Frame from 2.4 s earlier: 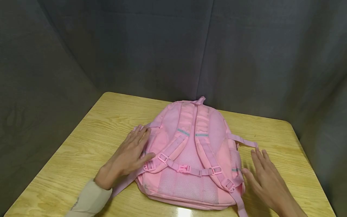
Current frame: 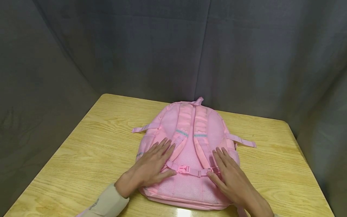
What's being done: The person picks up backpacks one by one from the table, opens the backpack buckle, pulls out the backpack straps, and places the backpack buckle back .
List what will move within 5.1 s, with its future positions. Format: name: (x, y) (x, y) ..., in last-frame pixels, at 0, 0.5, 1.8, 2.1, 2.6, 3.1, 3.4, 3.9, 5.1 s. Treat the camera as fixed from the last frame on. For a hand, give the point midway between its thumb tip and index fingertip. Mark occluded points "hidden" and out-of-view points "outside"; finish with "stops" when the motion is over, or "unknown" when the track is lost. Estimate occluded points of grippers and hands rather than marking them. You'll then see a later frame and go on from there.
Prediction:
left hand: (176, 155) (179, 157) (186, 162) (186, 164) (185, 166) (186, 167) (186, 167) (185, 166) (183, 164)
right hand: (209, 158) (204, 159) (196, 163) (194, 165) (192, 169) (192, 170) (192, 169) (189, 168) (190, 166)

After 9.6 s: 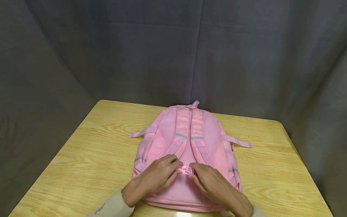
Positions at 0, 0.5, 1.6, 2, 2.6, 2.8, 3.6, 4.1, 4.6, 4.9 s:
pink buckle socket half: (181, 169) (180, 168) (182, 171) (183, 175) (183, 179) stops
left hand: (182, 165) (180, 164) (183, 168) (184, 171) (184, 173) (183, 173) (180, 155) (185, 159) (187, 162) (187, 163)

